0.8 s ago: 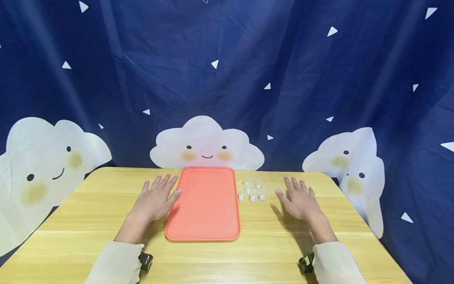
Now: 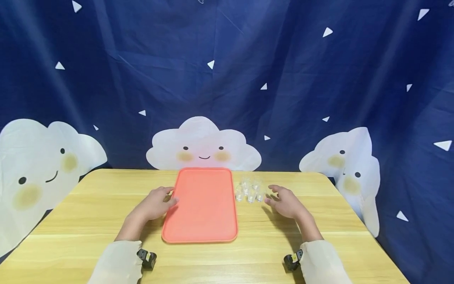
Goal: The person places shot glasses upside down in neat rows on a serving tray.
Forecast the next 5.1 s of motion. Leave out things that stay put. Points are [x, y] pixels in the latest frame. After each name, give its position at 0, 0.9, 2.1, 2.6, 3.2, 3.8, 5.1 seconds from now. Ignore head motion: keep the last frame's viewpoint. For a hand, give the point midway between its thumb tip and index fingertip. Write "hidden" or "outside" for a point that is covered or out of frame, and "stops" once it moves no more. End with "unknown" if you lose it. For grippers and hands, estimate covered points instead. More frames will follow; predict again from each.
clear shot glass: [260, 195] [261, 195] [263, 192] [254, 179] [223, 171] [199, 172] [192, 184]
right hand: [267, 193] [262, 194] [261, 193] [252, 182] [219, 173] [195, 173] [188, 184]

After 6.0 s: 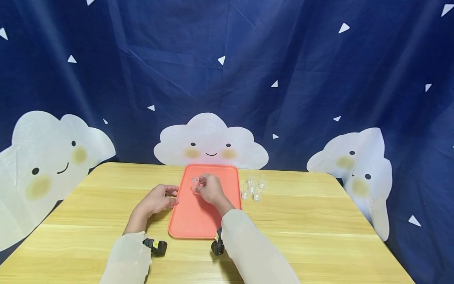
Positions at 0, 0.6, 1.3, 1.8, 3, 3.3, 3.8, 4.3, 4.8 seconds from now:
right hand: [193, 186] [202, 175] [223, 166] [240, 163] [264, 173] [265, 177] [265, 180] stops

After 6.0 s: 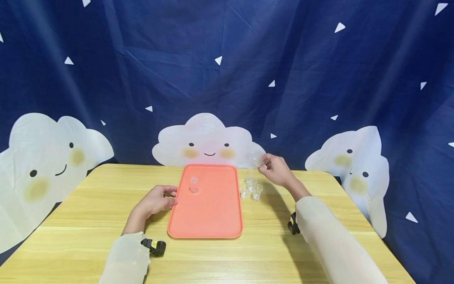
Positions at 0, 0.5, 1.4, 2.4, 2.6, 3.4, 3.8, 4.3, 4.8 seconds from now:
clear shot glass: [258, 162] [246, 165] [228, 168] [211, 178] [209, 181] [207, 185] stops
right hand: [259, 165] [245, 167] [222, 172] [208, 178] [206, 181] [202, 183] [204, 178] [213, 168] [238, 167]

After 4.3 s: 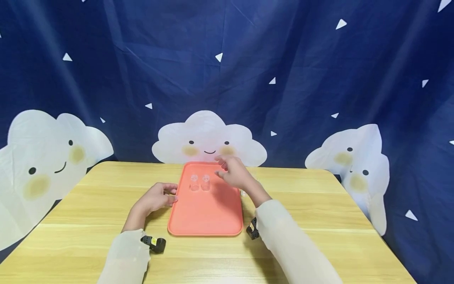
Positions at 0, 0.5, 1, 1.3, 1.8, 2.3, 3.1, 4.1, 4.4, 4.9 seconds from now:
clear shot glass: [256, 192] [256, 192] [256, 192] [256, 192] [256, 192] [256, 192] [258, 191] [265, 177] [260, 170] [246, 165]
right hand: [213, 166] [238, 165] [256, 172] [260, 177] [260, 187] [258, 193] [257, 195] [262, 179] [257, 173] [245, 169]

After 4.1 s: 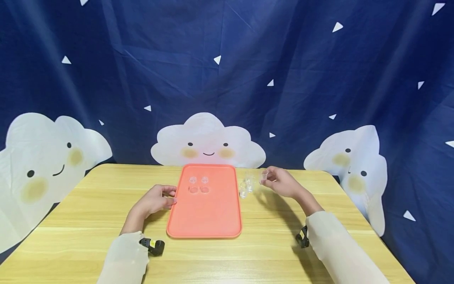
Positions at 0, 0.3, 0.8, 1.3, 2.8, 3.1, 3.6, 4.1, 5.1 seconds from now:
clear shot glass: [264, 178] [258, 171] [244, 167] [236, 169] [216, 184] stops
right hand: [261, 180] [256, 174] [243, 170] [234, 170] [213, 182] [213, 181] [213, 180] [220, 171] [248, 170]

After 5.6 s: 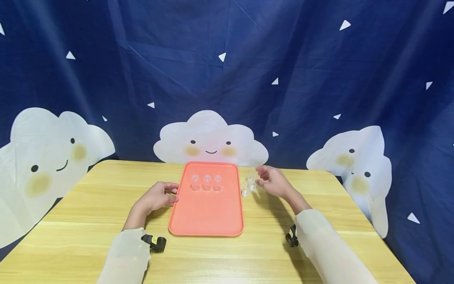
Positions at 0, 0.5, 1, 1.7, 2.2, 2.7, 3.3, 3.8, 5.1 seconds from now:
clear shot glass: [253, 185] [253, 185] [253, 184] [261, 177] [259, 162] [248, 158] [235, 164] [226, 165] [199, 184]
right hand: [256, 177] [254, 183] [254, 186] [261, 177] [256, 164] [241, 161] [230, 165] [220, 167] [195, 184]

